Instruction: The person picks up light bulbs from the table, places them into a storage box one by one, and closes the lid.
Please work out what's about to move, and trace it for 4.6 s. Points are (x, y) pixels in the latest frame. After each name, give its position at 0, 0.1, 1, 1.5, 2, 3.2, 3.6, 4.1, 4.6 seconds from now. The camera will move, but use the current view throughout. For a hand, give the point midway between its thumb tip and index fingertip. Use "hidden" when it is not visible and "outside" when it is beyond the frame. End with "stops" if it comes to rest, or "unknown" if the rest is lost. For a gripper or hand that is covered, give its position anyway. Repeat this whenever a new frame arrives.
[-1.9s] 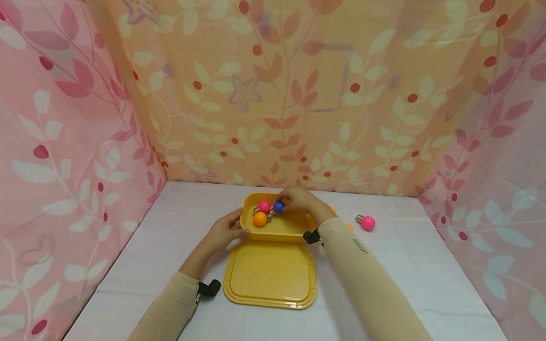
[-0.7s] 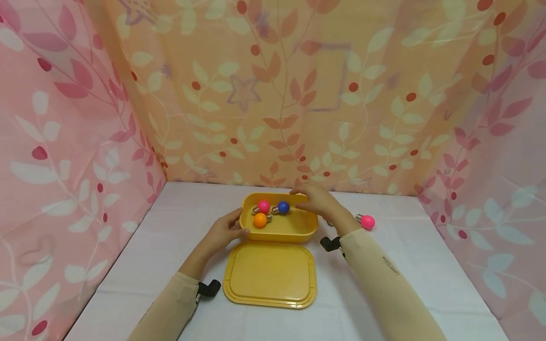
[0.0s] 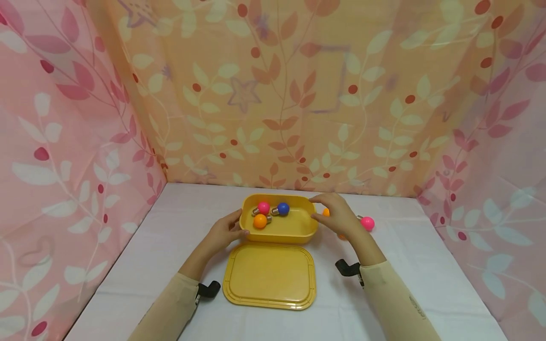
orange light bulb: (341, 236) (341, 236) (341, 236) (341, 236) (341, 236) (344, 230) (344, 231) (347, 229) (350, 221)
right hand: (310, 209) (312, 211) (329, 219) (340, 218) (344, 223) (344, 231) (345, 231) (347, 230) (353, 223)

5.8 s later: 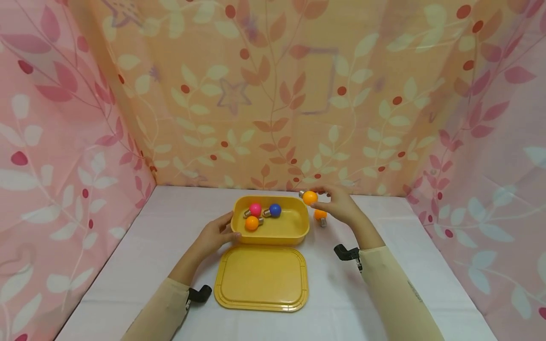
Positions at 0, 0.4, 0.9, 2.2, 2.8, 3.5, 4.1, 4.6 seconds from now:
orange light bulb: (310, 197) (294, 202) (284, 205) (276, 218) (256, 230) stops
right hand: (309, 199) (294, 202) (283, 206) (276, 217) (286, 208) (307, 207) (318, 209) (326, 213)

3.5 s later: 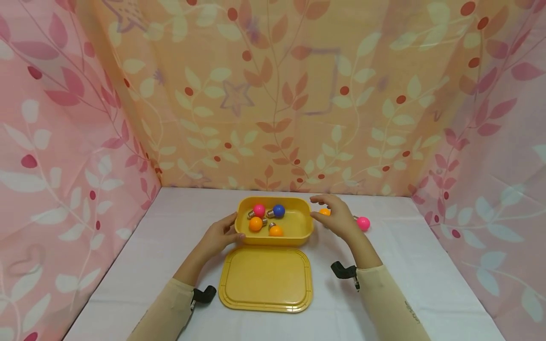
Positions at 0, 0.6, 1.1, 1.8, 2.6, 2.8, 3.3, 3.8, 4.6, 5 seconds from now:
orange light bulb: (325, 212) (325, 212) (325, 212) (325, 216) (324, 215) (325, 212) (328, 204) (324, 195) (297, 192) (284, 194)
right hand: (310, 208) (321, 210) (330, 213) (325, 217) (325, 219) (327, 216) (328, 207) (326, 199) (300, 192) (288, 195)

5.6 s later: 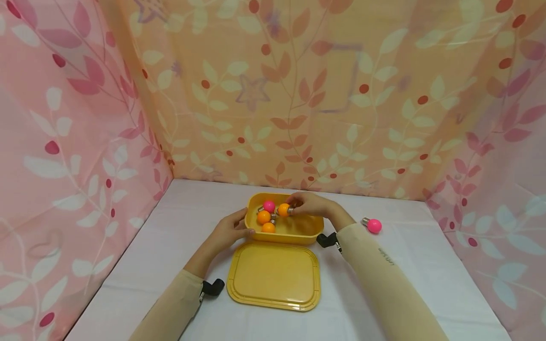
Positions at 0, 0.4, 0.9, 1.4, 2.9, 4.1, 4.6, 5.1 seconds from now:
orange light bulb: (285, 210) (282, 218) (314, 231) stops
right hand: (287, 211) (285, 217) (286, 217) (293, 212) (345, 213) (378, 217) (376, 221) (375, 224)

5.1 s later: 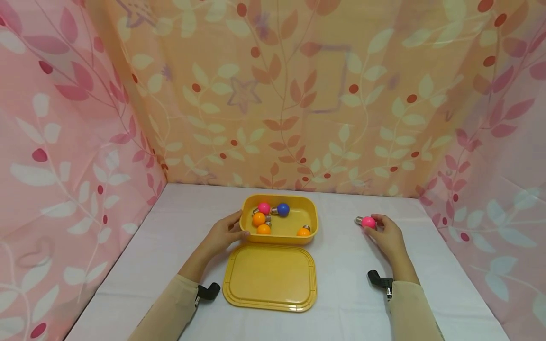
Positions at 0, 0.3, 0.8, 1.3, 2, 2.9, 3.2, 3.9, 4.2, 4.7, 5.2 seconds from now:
pink light bulb: (368, 224) (369, 219) (368, 211) (352, 202) (319, 195) (292, 211) (286, 215) (283, 223) stops
right hand: (370, 223) (370, 218) (370, 210) (352, 202) (319, 195) (291, 212) (284, 215) (281, 219) (283, 215) (292, 213) (304, 223)

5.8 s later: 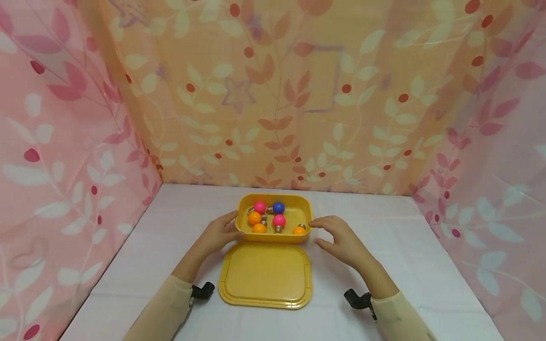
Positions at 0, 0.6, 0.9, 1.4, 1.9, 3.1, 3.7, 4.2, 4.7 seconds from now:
yellow plastic lid: (265, 275) (265, 275) (265, 275) (265, 275) (266, 275) (267, 270) (272, 256) (274, 244) (277, 223)
left hand: (239, 223) (227, 244) (224, 257) (221, 266) (223, 270) (221, 263) (225, 252) (223, 243) (229, 231)
right hand: (311, 235) (316, 253) (313, 261) (312, 268) (309, 275) (312, 272) (318, 258) (320, 248) (322, 239)

